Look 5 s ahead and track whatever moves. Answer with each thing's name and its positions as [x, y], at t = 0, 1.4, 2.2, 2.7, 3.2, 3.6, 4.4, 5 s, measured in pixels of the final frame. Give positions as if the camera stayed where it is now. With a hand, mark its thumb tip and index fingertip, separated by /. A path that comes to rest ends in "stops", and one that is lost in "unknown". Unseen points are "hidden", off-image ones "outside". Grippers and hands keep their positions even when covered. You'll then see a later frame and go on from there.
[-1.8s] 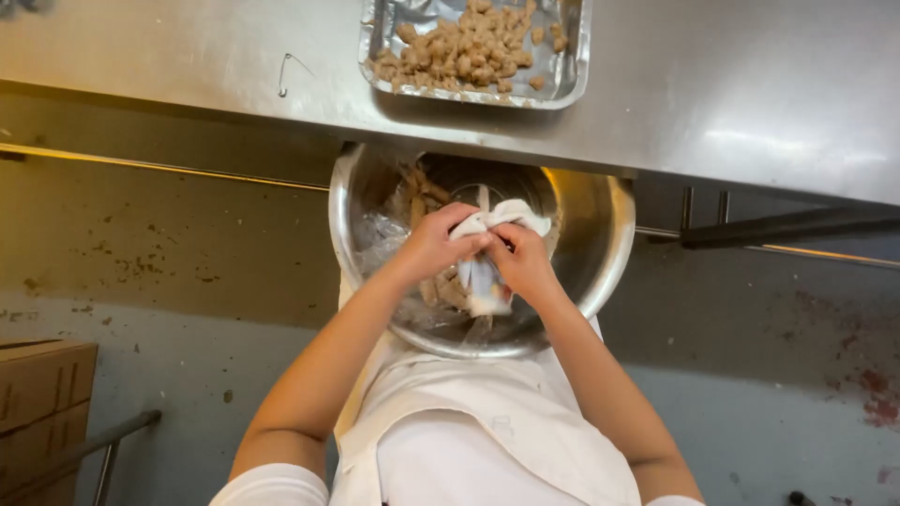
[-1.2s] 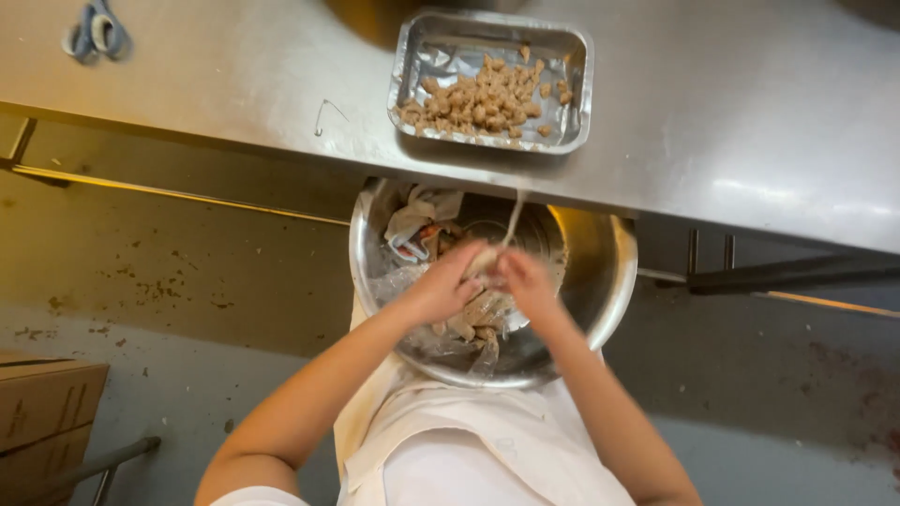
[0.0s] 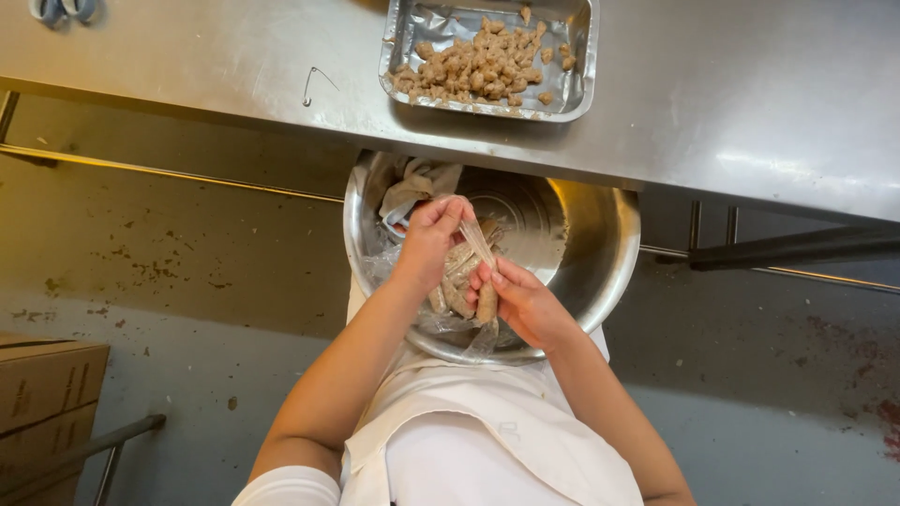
white cloth with orange and blue print: [416, 194] [416, 194] [416, 194] [416, 194] [436, 194] [492, 225] [411, 195] [411, 195]
plastic-wrapped tan roll: [487, 299] [481, 270] [488, 282] [484, 279] [512, 268] [502, 248] [454, 233] hidden
left hand: [460, 200]/[472, 217] [491, 249]/[500, 254] [489, 282]/[484, 280] [478, 273]/[480, 268] [434, 214]/[443, 211] [477, 225]/[481, 209] [452, 237]/[455, 216] [501, 220]/[505, 214]
right hand: [490, 273]/[482, 281] [476, 247]/[473, 249] [496, 275]/[489, 265] [491, 276]/[482, 268] [517, 248]/[505, 250] [496, 238]/[489, 234] [473, 257]/[462, 252] [499, 218]/[492, 220]

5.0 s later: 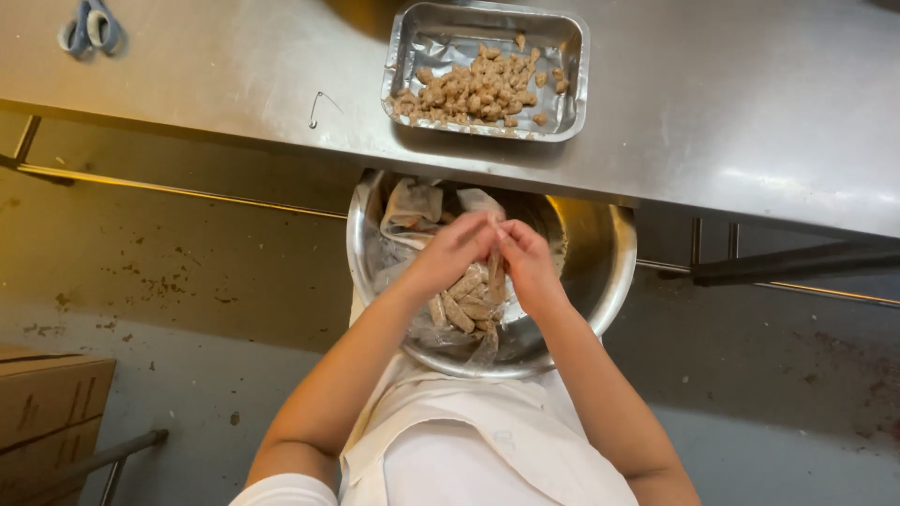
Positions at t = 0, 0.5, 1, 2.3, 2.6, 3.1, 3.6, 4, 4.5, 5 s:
white cloth with orange and blue print: [411, 212] [411, 212] [411, 212] [411, 212] [411, 212] [411, 212] [411, 203] [460, 237] [432, 224] [414, 215]
plastic-wrapped tan roll: [496, 267] [483, 296] [502, 287] [486, 267] [490, 275] [486, 277] [474, 289] [482, 269] [492, 244] hidden
left hand: [499, 234]/[502, 228] [490, 215]/[498, 230] [492, 271]/[510, 248] [496, 248]/[498, 241] [483, 264]/[487, 263] [482, 273]/[484, 263] [443, 218]/[447, 216] [478, 238]/[472, 229] [429, 205]/[406, 159] [404, 96]/[378, 3]
right hand: [498, 232]/[490, 235] [493, 261]/[485, 268] [500, 266]/[491, 283] [496, 264]/[495, 255] [488, 270]/[485, 264] [488, 266]/[493, 258] [480, 260]/[469, 258] [482, 246]/[477, 250] [502, 226]/[490, 226] [467, 332]/[468, 316]

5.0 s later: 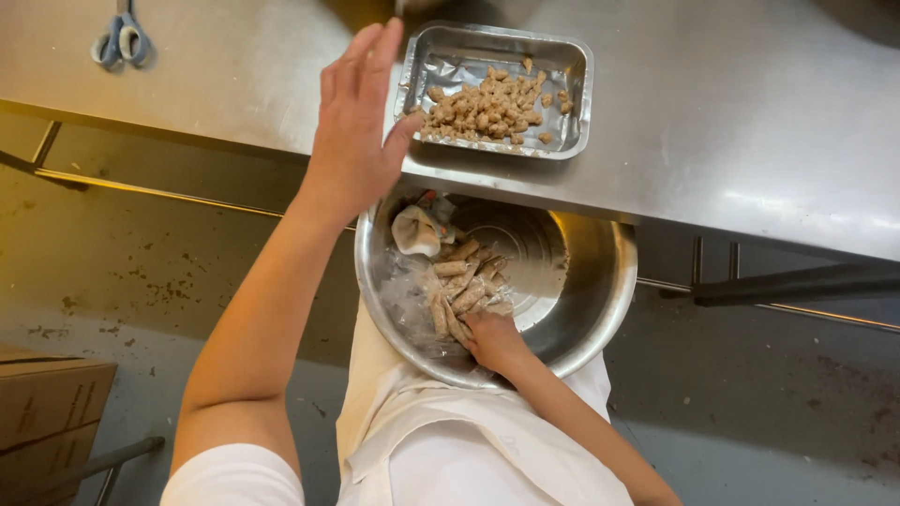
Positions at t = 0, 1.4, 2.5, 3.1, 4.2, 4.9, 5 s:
white cloth with orange and blue print: [420, 226] [420, 226] [420, 226] [420, 226] [420, 226] [473, 228] [469, 221]
plastic-wrapped tan roll: hidden [504, 323] [488, 256] [498, 286] [495, 313] [469, 275] [476, 293]
left hand: [416, 111]/[396, 26] [499, 294]/[521, 278] [501, 282]/[510, 296] [493, 277]/[495, 279] [474, 245]/[485, 237] [446, 218]/[456, 230] [443, 207]/[447, 210]
right hand: [468, 342]/[470, 327] [497, 294]/[486, 306] [515, 252]/[509, 253] [501, 279]/[499, 274] [498, 286]/[489, 290] [472, 265]/[466, 265] [480, 245]/[474, 252]

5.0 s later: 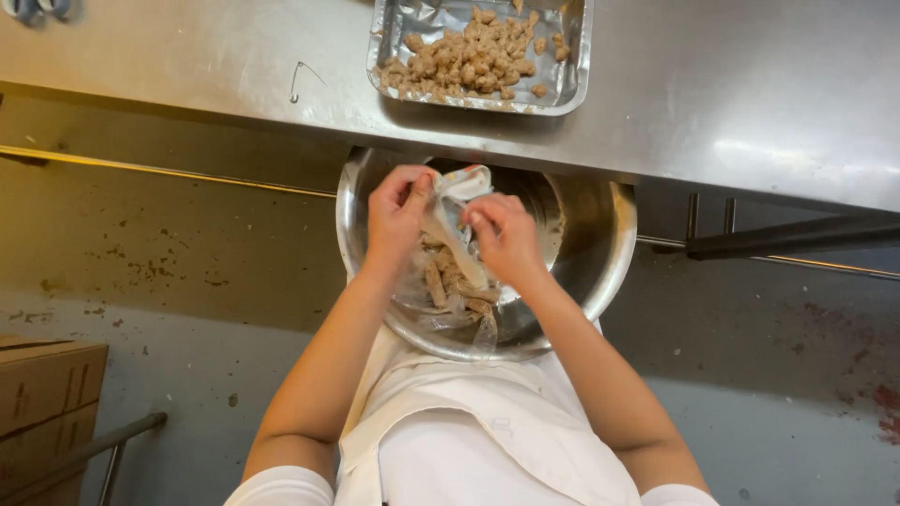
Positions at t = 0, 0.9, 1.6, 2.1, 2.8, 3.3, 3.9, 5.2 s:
white cloth with orange and blue print: [458, 190] [432, 217] [432, 217] [432, 217] [432, 217] [432, 217] [432, 217] [420, 205]
plastic-wrapped tan roll: hidden [522, 286] [506, 293] [560, 270] [489, 236] [496, 272] [487, 283] [492, 200]
left hand: [429, 175]/[433, 178] [513, 277]/[504, 266] [499, 261]/[522, 243] [507, 218]/[509, 212] [512, 267]/[520, 278] [492, 269]/[495, 265] [487, 279]/[487, 272] [424, 194]/[398, 156]
right hand: [472, 215]/[465, 223] [524, 242]/[511, 253] [502, 268]/[491, 279] [562, 270]/[556, 287] [523, 228]/[515, 229] [497, 269]/[497, 265] [491, 281]/[494, 276] [505, 175]/[489, 173]

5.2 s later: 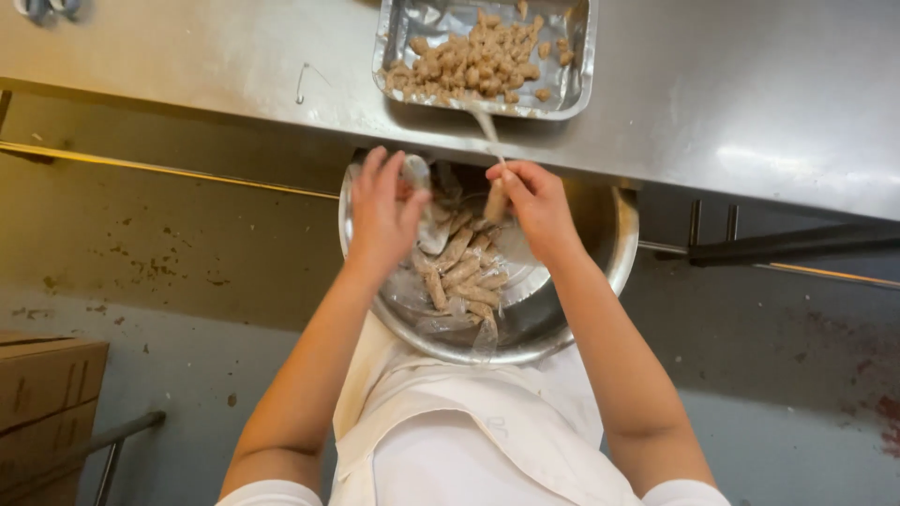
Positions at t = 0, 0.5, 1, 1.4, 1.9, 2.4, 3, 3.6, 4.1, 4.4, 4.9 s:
white cloth with orange and blue print: [423, 205] [400, 217] [400, 217] [400, 217] [400, 217] [400, 217] [400, 217] [400, 217] [400, 217] [400, 217] [405, 205]
plastic-wrapped tan roll: hidden hidden [433, 203] [463, 274] [496, 284] [552, 283] [549, 260] [497, 246] [486, 288] [482, 294] [494, 292]
left hand: [427, 194]/[402, 156] [408, 36]/outside [412, 250]/[416, 235] [454, 182]/[469, 196] [454, 213]/[463, 196] [520, 272]/[520, 266] [515, 243]/[517, 218] [497, 240]/[500, 227] [482, 287]/[481, 282] [479, 291]/[480, 287] [439, 237]/[438, 219]
right hand: [508, 177]/[492, 174] [455, 221]/[441, 206] [440, 198]/[442, 188] [469, 228]/[460, 234] [493, 251]/[484, 271] [549, 282]/[546, 298] [539, 254]/[541, 261] [509, 249]/[507, 243] [490, 285]/[491, 276] [485, 294]/[481, 287] [496, 267]/[486, 268]

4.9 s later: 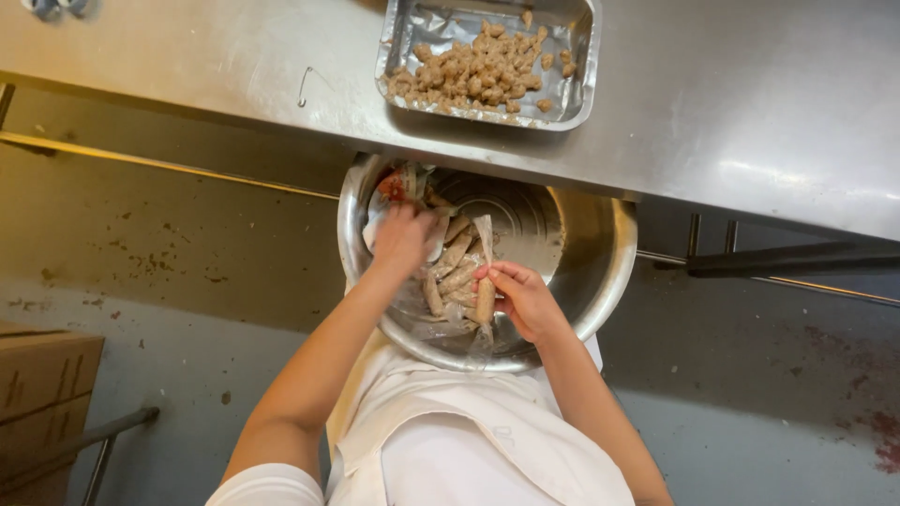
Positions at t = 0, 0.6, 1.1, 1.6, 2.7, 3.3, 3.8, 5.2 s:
white cloth with orange and blue print: [398, 208] [441, 242] [437, 225] stops
plastic-wrapped tan roll: [485, 298] [465, 276] hidden hidden hidden hidden hidden hidden
plastic-wrapped tan roll: hidden hidden hidden [500, 259] [489, 309] [508, 288] [564, 265] [481, 292]
left hand: [432, 240]/[432, 222] [428, 194]/[439, 205] [449, 255]/[468, 240] [501, 268]/[488, 257] [458, 197]/[467, 214] [502, 281]/[495, 278] [448, 195]/[449, 145] [477, 288]/[477, 281]
right hand: [488, 273]/[478, 273] [466, 258]/[453, 261] [508, 276]/[527, 279] [516, 239]/[510, 227] [494, 287]/[484, 292] [511, 286]/[510, 297] [566, 267]/[557, 273] [485, 288]/[491, 278]

